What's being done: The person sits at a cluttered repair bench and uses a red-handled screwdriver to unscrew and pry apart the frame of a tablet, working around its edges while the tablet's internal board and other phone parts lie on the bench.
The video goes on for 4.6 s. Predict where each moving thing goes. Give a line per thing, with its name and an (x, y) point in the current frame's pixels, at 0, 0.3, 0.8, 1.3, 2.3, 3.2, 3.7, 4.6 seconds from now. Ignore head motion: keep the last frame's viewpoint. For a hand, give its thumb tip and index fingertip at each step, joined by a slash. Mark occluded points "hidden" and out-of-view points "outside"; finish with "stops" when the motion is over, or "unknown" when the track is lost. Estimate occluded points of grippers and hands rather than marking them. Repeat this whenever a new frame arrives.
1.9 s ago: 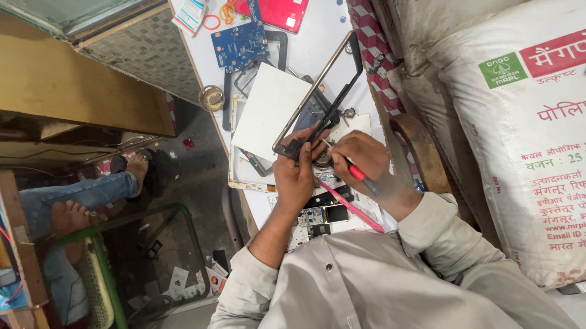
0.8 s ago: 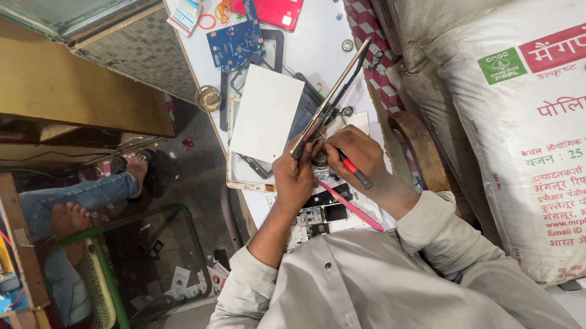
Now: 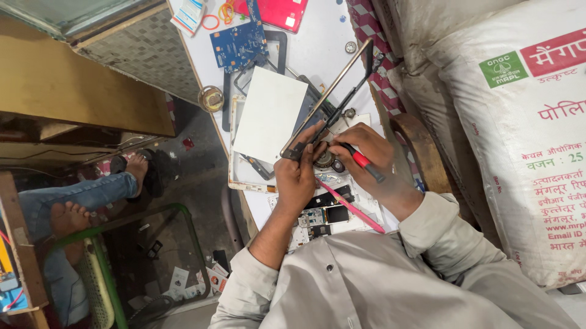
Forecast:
black tablet frame with gold edge: (330, 102) (336, 110) (346, 116) (357, 117) (361, 118) (364, 124) (357, 117) (363, 122)
red and black screwdriver: (358, 158) (371, 153) (377, 140) (371, 140) (380, 140) (382, 133) stops
left hand: (310, 144)/(318, 126) (310, 145)/(319, 130) (311, 145)/(319, 135) (313, 147)/(319, 139) (316, 148)/(324, 137) stops
right hand: (331, 147)/(338, 138) (343, 146)/(350, 136) (357, 138)/(357, 131) (348, 136)/(349, 137) (358, 131)/(357, 134) (361, 126)/(358, 131) stops

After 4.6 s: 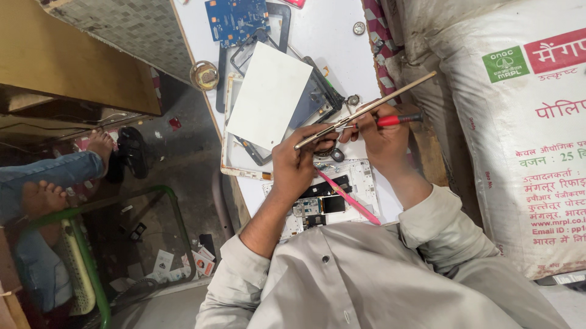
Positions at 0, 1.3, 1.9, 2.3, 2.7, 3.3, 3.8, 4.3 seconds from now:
black tablet frame with gold edge: (364, 110) (365, 109) (349, 94) (347, 88) (345, 87) (338, 82) (331, 82) (354, 90)
red and black screwdriver: (385, 121) (385, 121) (385, 126) (364, 151) (360, 153) (370, 142) (356, 142) (351, 144)
left hand: (315, 136)/(326, 125) (316, 135)/(326, 125) (313, 131)/(322, 123) (312, 133)/(321, 120) (313, 133)/(320, 118) (312, 129)/(320, 112) (312, 132)/(317, 115) (317, 139)/(325, 120)
right hand: (362, 114)/(358, 121) (362, 112)/(356, 120) (360, 116)/(357, 124) (340, 137)/(343, 134) (336, 134)/(342, 133) (344, 128)/(347, 121) (335, 132)/(334, 124) (337, 137)/(338, 131)

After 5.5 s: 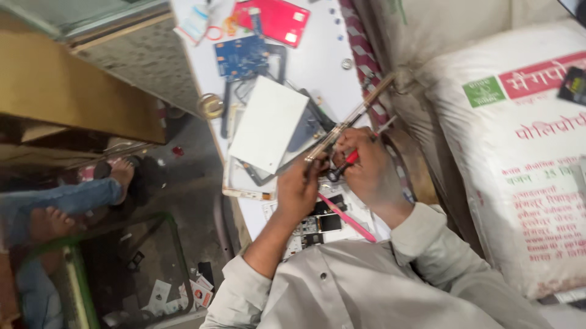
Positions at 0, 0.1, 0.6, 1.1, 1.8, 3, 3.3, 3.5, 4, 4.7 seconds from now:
black tablet frame with gold edge: (349, 119) (331, 117) (319, 111) (312, 106) (312, 110) (336, 123) (339, 123) (341, 123) (329, 120) (327, 119)
red and black screwdriver: (357, 153) (362, 150) (360, 154) (389, 138) (375, 181) (359, 176) (361, 169) (366, 166) (367, 162) (371, 160)
left hand: (316, 163)/(318, 153) (308, 160)/(312, 153) (301, 157)/(307, 147) (298, 155)/(302, 146) (294, 156)/(298, 149) (301, 158)/(306, 153) (305, 159)/(310, 154) (307, 159)/(311, 155) (299, 158)/(304, 152) (298, 156)/(309, 150)
right hand: (352, 162)/(348, 147) (345, 155)/(351, 142) (340, 144)/(347, 138) (371, 128)/(376, 119) (363, 175)/(333, 152) (343, 160)/(329, 160) (352, 153)/(338, 159) (360, 150)/(342, 159) (361, 147)/(342, 152) (370, 151)/(346, 152)

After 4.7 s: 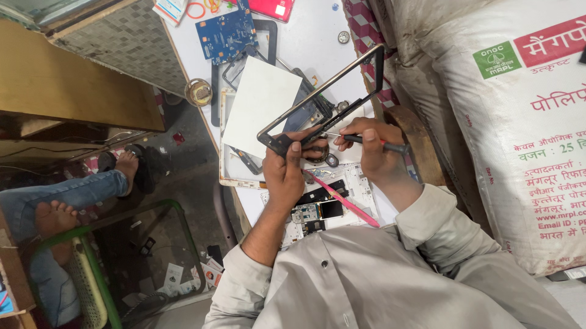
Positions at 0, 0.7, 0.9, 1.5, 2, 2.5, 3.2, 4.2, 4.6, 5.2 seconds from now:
black tablet frame with gold edge: (324, 100) (345, 100) (349, 102) (340, 90) (334, 91) (339, 92) (346, 97) (299, 93) stops
red and black screwdriver: (373, 142) (390, 129) (391, 125) (379, 135) (376, 140) (363, 156) (370, 144) (377, 138) (378, 136) (359, 156)
left hand: (295, 141)/(306, 133) (309, 140)/(312, 135) (312, 139)/(316, 133) (313, 135)/(317, 123) (307, 133)/(310, 124) (310, 132)/(316, 124) (313, 135)/(319, 119) (276, 146)/(281, 134) stops
right hand: (370, 133)/(346, 134) (398, 112)/(364, 127) (401, 109)/(369, 126) (361, 120)/(350, 125) (355, 124)/(347, 129) (346, 139)/(344, 137) (350, 127)/(344, 133) (368, 124)/(356, 119) (368, 126)/(356, 117) (338, 145)/(331, 139)

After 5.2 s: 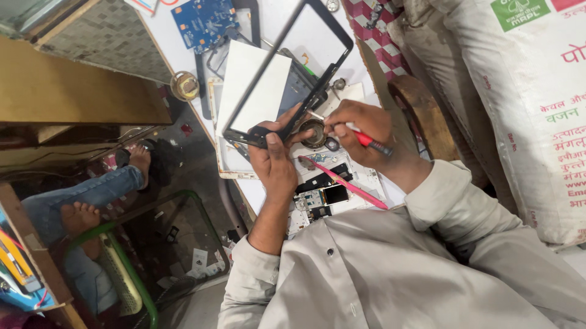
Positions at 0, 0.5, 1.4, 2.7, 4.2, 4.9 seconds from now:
black tablet frame with gold edge: (289, 73) (287, 68) (293, 60) (297, 77) (277, 72) (280, 70)
red and black screwdriver: (361, 137) (352, 149) (345, 153) (338, 152) (340, 149) (340, 142)
left hand: (269, 134)/(277, 123) (264, 141)/(282, 125) (290, 131)/(289, 120) (286, 135)/(287, 130) (277, 123)/(286, 96) (281, 123)/(288, 98)
right hand: (336, 127)/(330, 120) (326, 142)/(322, 134) (321, 145)/(321, 140) (313, 148)/(309, 138) (316, 142)/(307, 136) (315, 134)/(307, 125)

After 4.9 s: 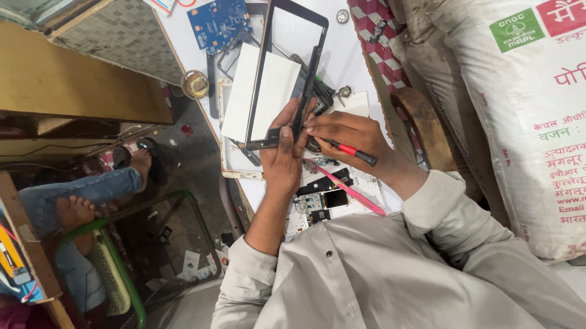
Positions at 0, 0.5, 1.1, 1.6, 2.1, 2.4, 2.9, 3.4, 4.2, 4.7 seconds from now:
right hand: (318, 139)/(311, 129) (318, 139)/(313, 132) (324, 132)/(317, 123) (319, 143)/(319, 137) stops

